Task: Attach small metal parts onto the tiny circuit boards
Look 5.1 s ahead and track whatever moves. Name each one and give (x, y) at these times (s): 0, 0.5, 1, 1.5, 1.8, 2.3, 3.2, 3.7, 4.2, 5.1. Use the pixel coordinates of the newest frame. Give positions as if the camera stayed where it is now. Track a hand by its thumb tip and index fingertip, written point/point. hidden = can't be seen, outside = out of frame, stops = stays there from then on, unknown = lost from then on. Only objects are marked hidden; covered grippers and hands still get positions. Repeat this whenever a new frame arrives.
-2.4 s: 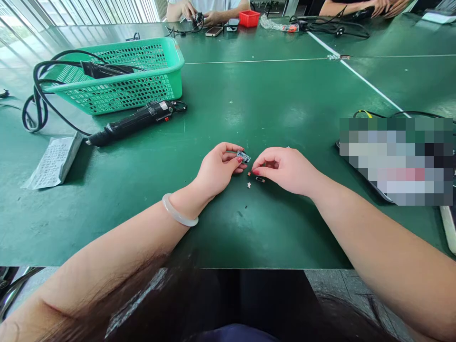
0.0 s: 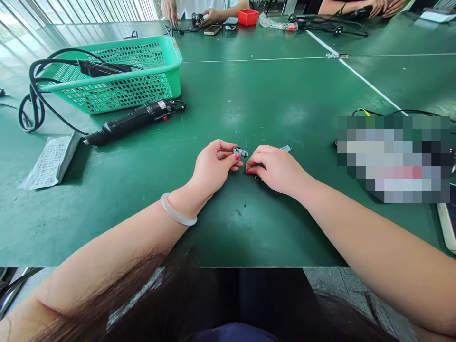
tiny grey-blue circuit board: (241, 152) (239, 151) (239, 151) (250, 161) (253, 165) (253, 166) (249, 157) (257, 154) (256, 155) (253, 161)
small rectangular metal clip: (258, 179) (258, 179) (258, 179) (258, 179) (258, 179) (258, 179) (258, 179) hidden hidden (250, 162)
tiny copper contact: (247, 172) (244, 170) (249, 165) (256, 159) (257, 163) hidden hidden hidden hidden hidden
left hand: (238, 155)/(236, 150) (237, 153)/(235, 149) (236, 153)/(235, 148) (247, 161)/(248, 157) (252, 163)/(252, 160) (251, 164)/(253, 161) (249, 160)/(244, 156) (260, 180)/(263, 180) (256, 171)/(266, 176) (249, 161)/(253, 157)
right hand: (248, 167)/(247, 174) (248, 164)/(243, 167) (245, 164)/(243, 170) (262, 153)/(259, 164) (259, 154)/(257, 167) (259, 156)/(257, 165) (252, 164)/(254, 162) (261, 159)/(262, 158) (259, 162)/(260, 160) (252, 167)/(251, 165)

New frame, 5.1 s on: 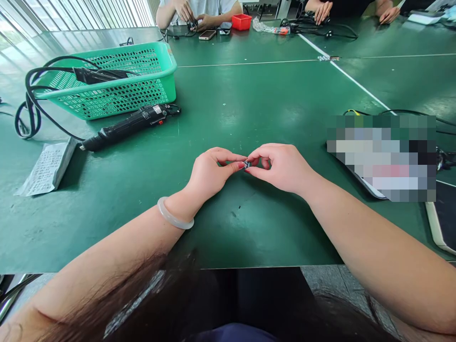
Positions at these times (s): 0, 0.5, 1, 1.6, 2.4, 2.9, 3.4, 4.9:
tiny grey-blue circuit board: (247, 163) (247, 164) (246, 163) (246, 164) (243, 160) (238, 154) (239, 154) (98, 191)
left hand: (243, 163)/(247, 159) (244, 164)/(244, 160) (243, 163)/(243, 158) (245, 164)/(245, 160) (241, 164)/(241, 157) (236, 159)/(238, 152) (235, 159)/(238, 152) (109, 195)/(117, 189)
right hand: (246, 169)/(246, 167) (247, 168)/(247, 167) (247, 168)/(247, 167) (247, 168)/(248, 166) (249, 165)/(247, 163) (245, 158)/(242, 157) (245, 159)/(242, 156) (240, 156)/(242, 165)

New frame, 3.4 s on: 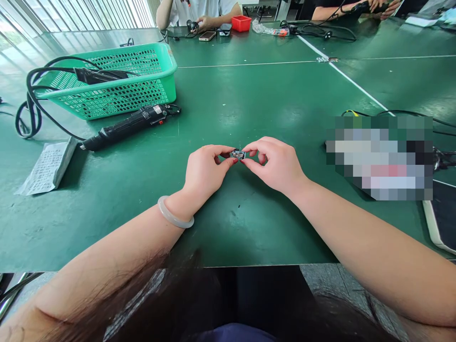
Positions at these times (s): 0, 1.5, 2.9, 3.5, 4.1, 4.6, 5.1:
tiny grey-blue circuit board: (238, 154) (98, 190) hidden (217, 162) (222, 149) (227, 150) (238, 155)
left hand: (235, 158)/(237, 152) (109, 195)/(117, 188) unknown
right hand: (244, 158)/(242, 156) (239, 155)/(242, 164) (245, 154)/(243, 162) (245, 155)/(243, 163) (237, 173)/(232, 169) (240, 171)/(238, 174) (240, 156)/(245, 154)

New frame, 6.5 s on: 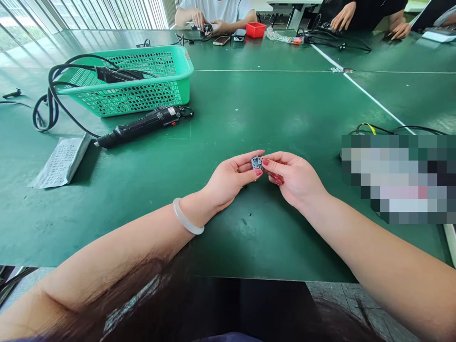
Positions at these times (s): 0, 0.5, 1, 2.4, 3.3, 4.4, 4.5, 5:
tiny grey-blue circuit board: (256, 162) (253, 162) (253, 161) (254, 163) (253, 162) (238, 155) (238, 157) (244, 160)
left hand: (267, 169)/(268, 153) (262, 166)/(263, 152) (259, 167)/(263, 152) (260, 168)/(264, 154) (252, 166)/(257, 162) (245, 157)/(240, 151) (245, 159)/(238, 154) (249, 162)/(251, 151)
right hand: (257, 162)/(262, 162) (254, 164)/(255, 159) (255, 161)/(260, 166) (258, 163)/(259, 167) (255, 165)/(256, 167) (254, 179)/(251, 183) (251, 182)/(248, 184) (253, 171)/(253, 175)

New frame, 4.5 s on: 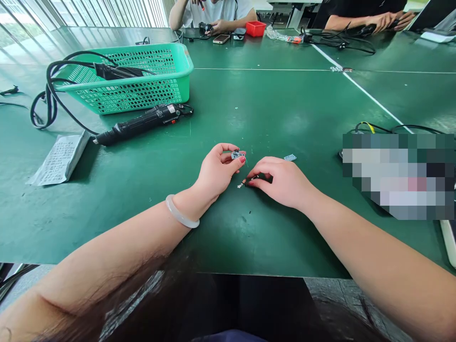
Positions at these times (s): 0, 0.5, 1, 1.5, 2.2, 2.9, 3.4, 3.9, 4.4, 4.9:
tiny grey-blue circuit board: (237, 155) (244, 158) (249, 160) (250, 160) (240, 154) (251, 163) (240, 152) (241, 153) (242, 156) (249, 163)
tiny silver metal contact: (239, 186) (239, 186) (239, 186) (239, 186) (240, 186) (254, 165) hidden hidden hidden hidden
tiny copper contact: (244, 181) (244, 181) (244, 181) (244, 181) (244, 181) (244, 181) (244, 181) (245, 182) (248, 173) (254, 161)
left hand: (245, 157)/(238, 152) (249, 159)/(250, 149) (258, 162)/(255, 154) (258, 163)/(254, 154) (242, 153)/(241, 147) (256, 171)/(255, 158) (242, 155)/(241, 145) (242, 156)/(243, 145) (236, 156)/(243, 148) (248, 161)/(254, 155)
right hand: (250, 180)/(248, 182) (253, 168)/(252, 172) (257, 162)/(257, 169) (257, 162)/(253, 167) (243, 180)/(242, 187) (259, 162)/(256, 168) (250, 174)/(247, 177) (246, 180)/(244, 182) (251, 172)/(247, 177) (260, 162)/(251, 166)

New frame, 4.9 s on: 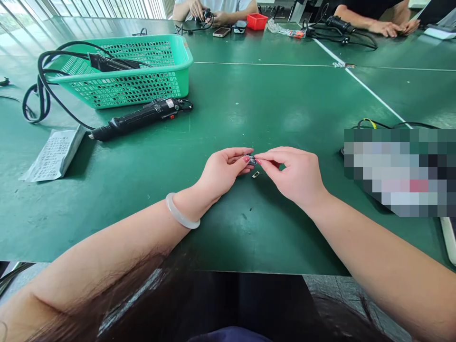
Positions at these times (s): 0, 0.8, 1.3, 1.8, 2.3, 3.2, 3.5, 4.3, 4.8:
left hand: (249, 158)/(255, 152) (242, 151)/(251, 149) (245, 156)/(252, 151) (244, 153)/(250, 149) (247, 152)/(252, 153) (252, 151)/(251, 158) (254, 152)/(253, 158) (258, 150)/(252, 159) (258, 151)/(252, 157)
right hand: (261, 159)/(252, 162) (249, 169)/(244, 170) (247, 169)/(240, 174) (253, 165)/(243, 166) (261, 156)/(251, 158) (261, 156)/(251, 156) (261, 155)/(253, 158) (258, 154)/(256, 154) (258, 155)/(259, 156)

